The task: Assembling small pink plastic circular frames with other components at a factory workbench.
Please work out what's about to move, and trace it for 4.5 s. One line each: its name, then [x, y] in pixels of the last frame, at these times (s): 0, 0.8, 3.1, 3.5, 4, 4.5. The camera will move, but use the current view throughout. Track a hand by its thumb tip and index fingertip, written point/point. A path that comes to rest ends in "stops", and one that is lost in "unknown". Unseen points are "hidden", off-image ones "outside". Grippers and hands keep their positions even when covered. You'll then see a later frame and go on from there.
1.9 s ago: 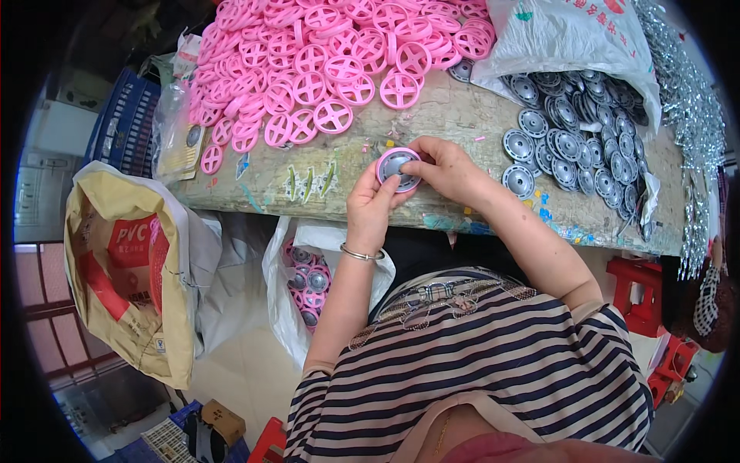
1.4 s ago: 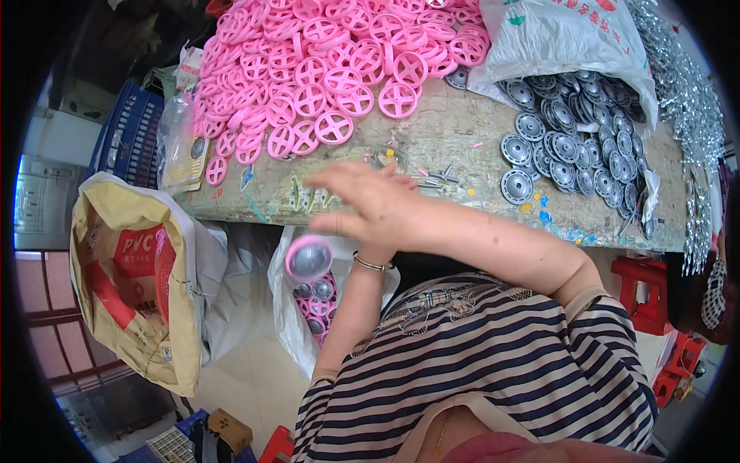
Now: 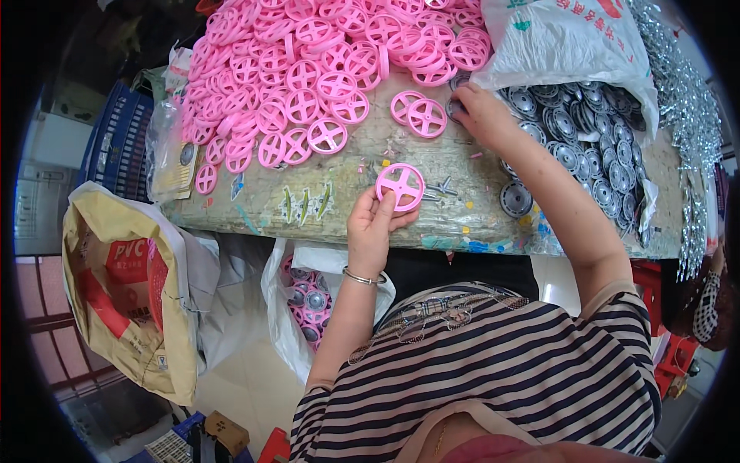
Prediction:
pink plastic wheel frame: [400, 188] [400, 186] [305, 245] hidden hidden hidden
gray hub disc: [457, 108] [454, 146] hidden hidden hidden hidden
pink plastic wheel frame: [427, 118] [427, 118] [427, 118] [425, 115] [397, 194] [395, 191]
gray hub disc: [459, 79] [459, 79] [459, 79] [459, 79] [459, 79] [471, 128]
left hand: [390, 193]/[396, 184] [394, 195]/[396, 178] [392, 203]/[392, 175] [405, 204]/[398, 176] [392, 194]/[397, 185] [380, 192]/[394, 181]
right hand: [459, 109]/[458, 89] [458, 143]/[458, 128] [333, 248]/[324, 216] [423, 131]/[428, 95] [442, 145]/[441, 140] [460, 135]/[467, 108]

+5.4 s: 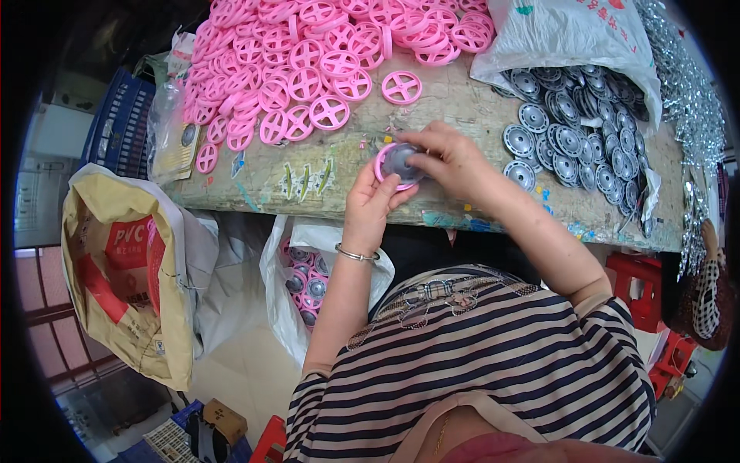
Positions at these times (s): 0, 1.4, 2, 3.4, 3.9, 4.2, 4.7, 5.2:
pink plastic wheel frame: [401, 87] [401, 81] [402, 177] [377, 161] hidden hidden hidden hidden
pink plastic wheel frame: hidden hidden hidden hidden hidden hidden [431, 100] [408, 169]
left hand: [392, 175]/[392, 151] [390, 173]/[387, 151] [395, 171]/[398, 162] [373, 169]/[376, 147] [386, 173]/[386, 154] [388, 176]/[388, 157] [391, 174]/[388, 153] [396, 172]/[404, 162]
right hand: [416, 159]/[404, 138] [405, 90]/[409, 74] [519, 90]/[530, 71] [381, 167]/[380, 156] [433, 68]/[423, 50] [453, 46]/[445, 32] [439, 102]/[444, 96] [532, 114]/[545, 94]

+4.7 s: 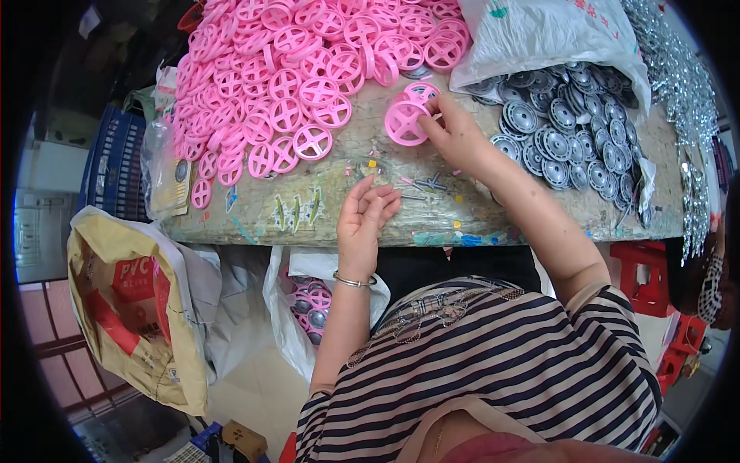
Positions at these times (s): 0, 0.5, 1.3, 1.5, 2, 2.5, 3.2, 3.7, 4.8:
pink plastic wheel frame: [406, 124] [391, 194] [392, 194] [389, 193] [390, 194] [300, 274] hidden hidden hidden
gray hub disc: hidden [522, 117] [425, 165] [391, 187] [390, 197] [304, 278] hidden hidden hidden
pink plastic wheel frame: hidden [400, 116] [400, 116] [400, 116] [400, 116] [400, 116] [388, 198] [396, 192] [390, 178]
gray hub disc: hidden hidden [459, 125] [459, 125] [459, 125] [459, 125] [459, 125] [462, 120] [387, 183]
left hand: [377, 199]/[372, 177] [381, 197]/[389, 185] [382, 199]/[385, 181] [384, 199]/[383, 177] [385, 202]/[384, 177] [387, 206]/[374, 180] [377, 201]/[374, 178] [383, 197]/[389, 182] [394, 206]/[389, 180]
right hand: [417, 120]/[422, 113] [514, 119]/[525, 96] [432, 152]/[423, 141] [406, 182]/[394, 160] [397, 194]/[393, 182] [342, 221]/[331, 191] [401, 186]/[404, 184] [460, 133]/[469, 103] [387, 191]/[386, 176]

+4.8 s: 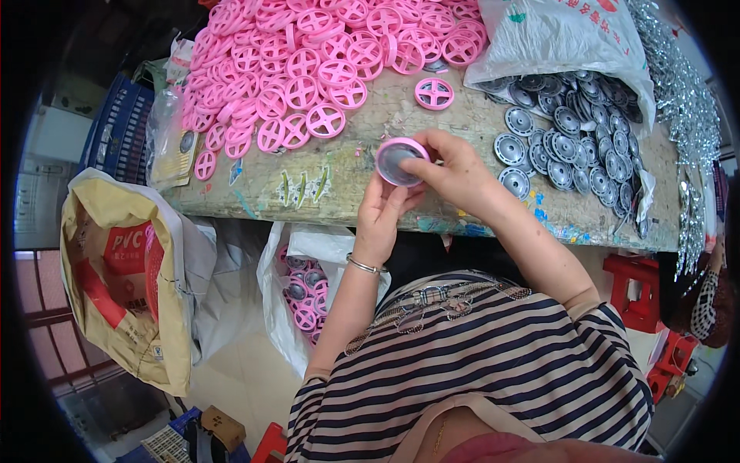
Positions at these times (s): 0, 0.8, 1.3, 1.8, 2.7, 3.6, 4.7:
pink wheel with gray hub: [434, 94] [426, 81] [401, 186] [403, 185] hidden hidden hidden
pink plastic wheel frame: hidden hidden hidden hidden [404, 52] [393, 163] hidden
left hand: [403, 190]/[399, 165] [405, 191]/[402, 165] [385, 180]/[390, 162] [392, 183]/[394, 171] [391, 183]/[395, 164] [386, 178]/[389, 162] unknown
right hand: [399, 172]/[399, 158] [434, 102]/[438, 84] [410, 195]/[405, 186] [408, 180]/[405, 179] [406, 68]/[416, 43] [442, 113]/[437, 94] [444, 103]/[448, 85]

